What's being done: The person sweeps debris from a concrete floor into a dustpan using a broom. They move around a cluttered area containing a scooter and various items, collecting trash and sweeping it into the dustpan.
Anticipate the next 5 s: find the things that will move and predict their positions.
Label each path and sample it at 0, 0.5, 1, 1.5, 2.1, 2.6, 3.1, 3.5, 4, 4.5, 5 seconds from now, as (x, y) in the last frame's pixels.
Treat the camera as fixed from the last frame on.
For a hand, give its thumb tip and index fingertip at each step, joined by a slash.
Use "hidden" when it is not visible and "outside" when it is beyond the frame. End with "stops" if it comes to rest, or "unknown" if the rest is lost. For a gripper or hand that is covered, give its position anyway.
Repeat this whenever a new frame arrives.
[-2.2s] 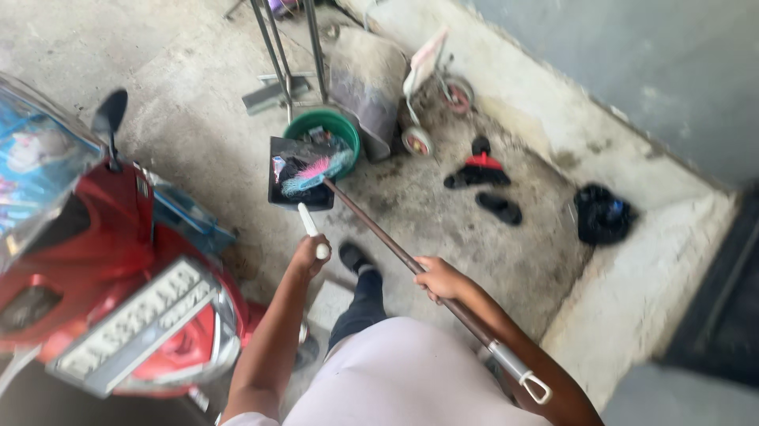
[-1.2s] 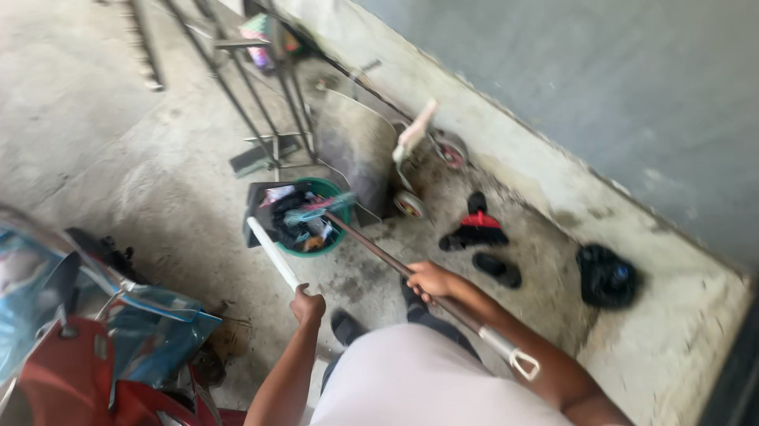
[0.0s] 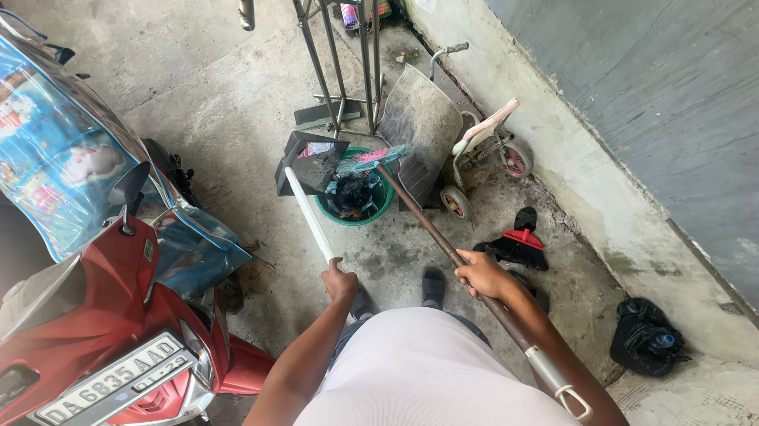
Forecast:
broom with brown handle and blue-pink bristles: (425, 221) (394, 221) (414, 228) (393, 222) (421, 223) (438, 231) (444, 228) (439, 227) (419, 196) (320, 171) (264, 131)
black dustpan with white handle: (308, 166) (311, 184) (314, 187) (298, 192) (304, 194) (322, 189) (319, 182) (297, 175) (279, 194) (230, 168) (183, 105)
left hand: (349, 276)/(340, 260) (351, 270)/(342, 256) (347, 269)/(341, 257) (352, 268)/(342, 257) (367, 272)/(356, 260) (373, 268)/(364, 257) (365, 269)/(355, 258) (335, 270)/(315, 262) (315, 284)/(304, 270) (249, 207)/(256, 206) (192, 125)/(194, 127)
right hand: (457, 272)/(455, 250) (429, 268)/(425, 248) (454, 276)/(451, 254) (455, 266)/(447, 246) (498, 264)/(488, 247) (500, 270)/(487, 250) (507, 270)/(495, 247) (487, 264)/(475, 243) (492, 243)/(480, 227) (359, 197)/(357, 196) (279, 151)/(280, 156)

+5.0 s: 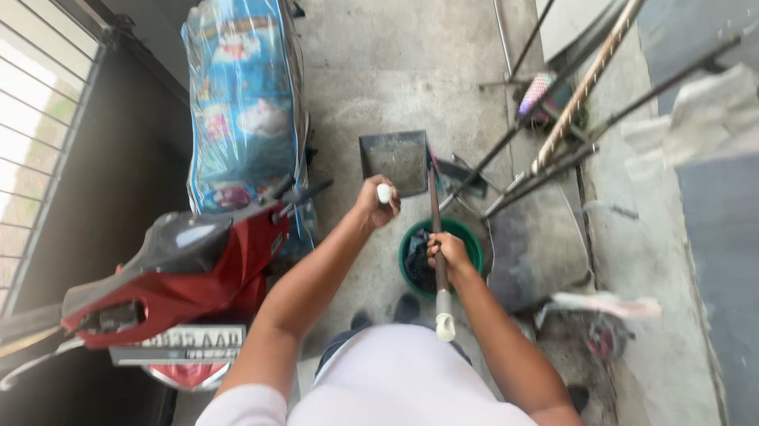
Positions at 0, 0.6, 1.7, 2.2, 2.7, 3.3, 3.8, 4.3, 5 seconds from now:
broom with brown handle and blue-pink bristles: (435, 215) (402, 129) (412, 30) (420, 2) outside outside outside outside outside
black dustpan with white handle: (394, 163) (368, 103) (370, 7) outside outside outside outside outside outside
left hand: (389, 182)/(389, 185) (368, 107)/(369, 115) (363, 50)/(363, 50) outside/(359, 0) outside outside outside outside outside
right hand: (436, 240)/(434, 246) (393, 127)/(394, 131) (412, 43)/(412, 45) (424, 23)/(423, 25) outside outside outside outside outside

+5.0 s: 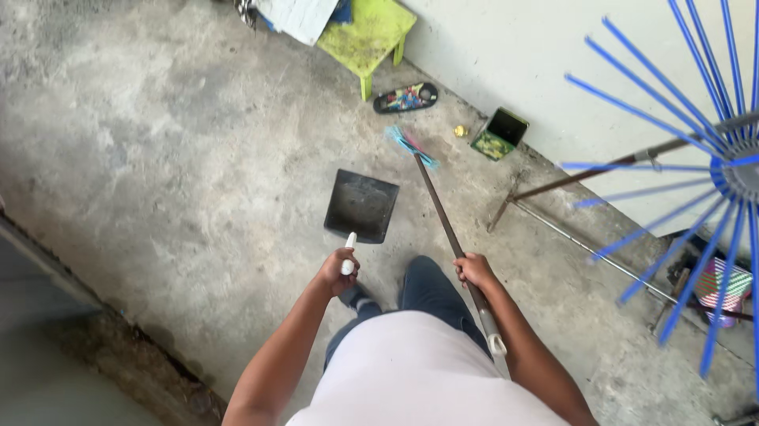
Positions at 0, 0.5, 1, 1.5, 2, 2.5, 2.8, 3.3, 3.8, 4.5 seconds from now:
broom with brown handle and blue-pink bristles: (441, 213) (452, 143) (443, 78) (436, 73) (416, 80) (395, 140) (409, 115) (369, 143) (351, 134) (358, 129)
black dustpan with white handle: (361, 207) (334, 114) (320, 57) (323, 40) (330, 48) (332, 82) (323, 86) (284, 101) (270, 100) (290, 90)
left hand: (351, 251)/(353, 254) (324, 154)/(327, 162) (318, 79)/(319, 84) (322, 63)/(322, 68) (317, 78)/(317, 86) (313, 111)/(312, 120) (296, 115)/(297, 123) (267, 126)/(265, 132) (249, 124)/(249, 127) (270, 101)/(266, 103)
right hand: (454, 263)/(457, 266) (449, 178)/(450, 182) (440, 118)/(441, 123) (432, 111)/(434, 119) (408, 112)/(410, 118) (399, 182)/(406, 185) (405, 151)/(407, 154) (369, 187)/(376, 187) (357, 179)/(367, 172) (350, 163)/(352, 171)

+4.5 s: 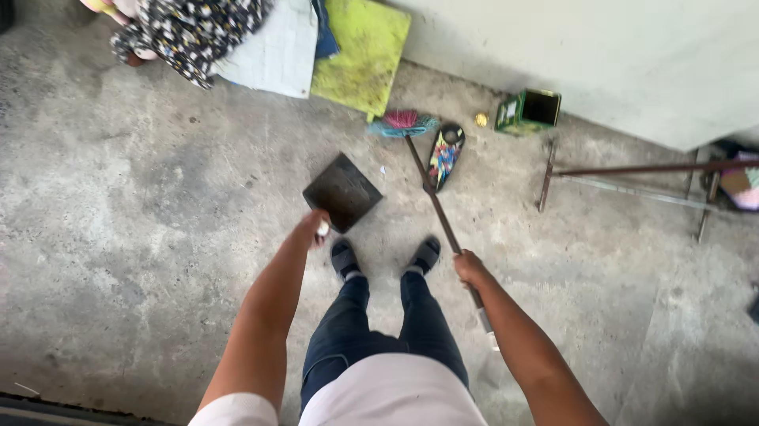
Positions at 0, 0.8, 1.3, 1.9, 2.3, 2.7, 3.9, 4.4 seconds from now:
broom with brown handle and blue-pink bristles: (436, 207) (403, 249) (399, 247) (426, 227) (396, 263) (435, 273) (370, 329) (352, 329)
black dustpan with white handle: (343, 193) (339, 197) (338, 197) (333, 202) (335, 202) (335, 203) (290, 270) (282, 277)
left hand: (327, 216)/(325, 221) (329, 200)/(330, 205) (331, 203)/(329, 207) (324, 211)/(322, 213) (331, 208)/(329, 212) (303, 238)/(303, 240) (288, 281)/(290, 282) (284, 288)/(284, 289)
right hand: (450, 253)/(451, 257) (435, 296)/(427, 299) (424, 300)/(424, 304) (443, 270)/(444, 286) (446, 319)/(432, 326) (465, 347)/(466, 352) (422, 390)/(419, 400) (404, 387)/(405, 395)

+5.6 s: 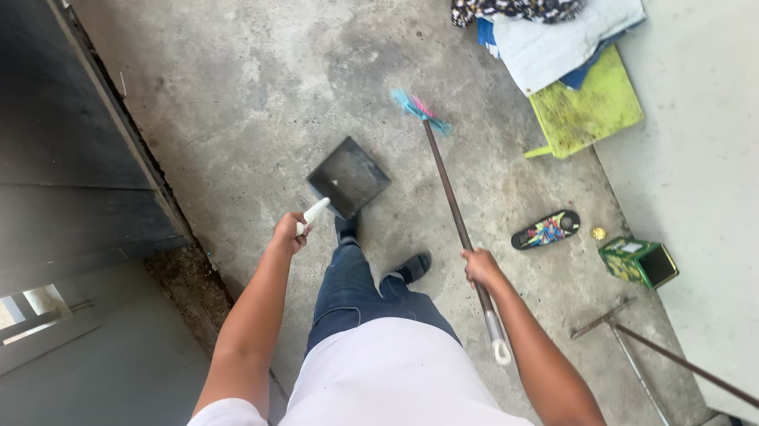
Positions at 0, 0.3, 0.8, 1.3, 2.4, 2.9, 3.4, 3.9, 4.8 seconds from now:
broom with brown handle and blue-pink bristles: (452, 204) (425, 142) (371, 167) (363, 144) (392, 83) (391, 90) (355, 181) (349, 172) (337, 208)
black dustpan with white handle: (347, 179) (304, 147) (282, 125) (277, 126) (267, 147) (265, 200) (266, 214) (253, 228) (260, 226)
left hand: (304, 219)/(309, 217) (279, 173)/(283, 175) (258, 131)/(260, 136) (252, 127)/(255, 133) (244, 208)/(249, 209) (259, 240)/(259, 239) (255, 242)/(257, 243) (248, 247)/(250, 250) (246, 246)/(247, 247)
right hand: (462, 252)/(464, 259) (432, 182)/(435, 190) (399, 207)/(402, 218) (388, 193)/(392, 202) (427, 122)/(428, 131) (413, 120)/(417, 127) (412, 190)/(416, 197) (400, 192)/(402, 199) (390, 219)/(396, 225)

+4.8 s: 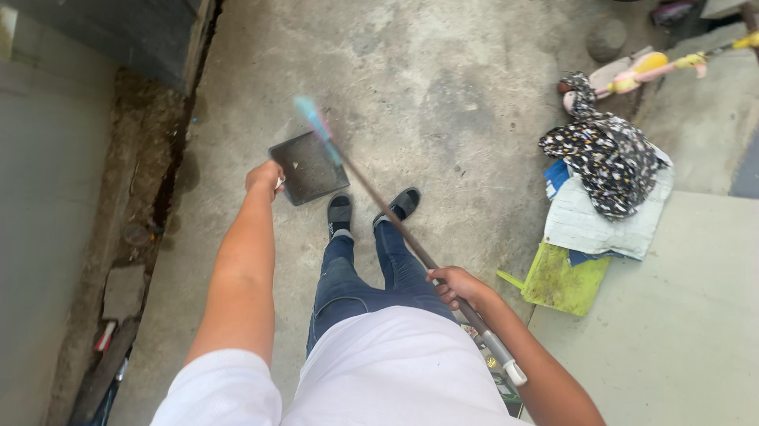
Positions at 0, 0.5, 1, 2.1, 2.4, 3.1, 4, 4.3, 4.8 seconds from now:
broom with brown handle and blue-pink bristles: (396, 222) (417, 204) (411, 184) (423, 140) (374, 66) (262, 62) (249, 143) (232, 139) (241, 133)
black dustpan with white handle: (308, 168) (307, 171) (311, 169) (268, 177) (221, 190) (121, 182) (111, 189) (111, 184) (125, 239)
left hand: (281, 173)/(281, 174) (281, 180)/(278, 181) (282, 178)/(282, 180) (247, 252)/(250, 247) (204, 268)/(209, 262) (108, 226)/(118, 226) (85, 208)/(93, 207) (80, 215)/(94, 221) (104, 278)/(109, 279)
right hand: (432, 271)/(430, 280) (428, 245)/(433, 247) (432, 242)/(436, 247) (453, 186)/(453, 194) (410, 112)/(409, 112) (293, 95)/(294, 98) (297, 174)/(308, 173) (307, 174)/(316, 178) (291, 157)/(302, 160)

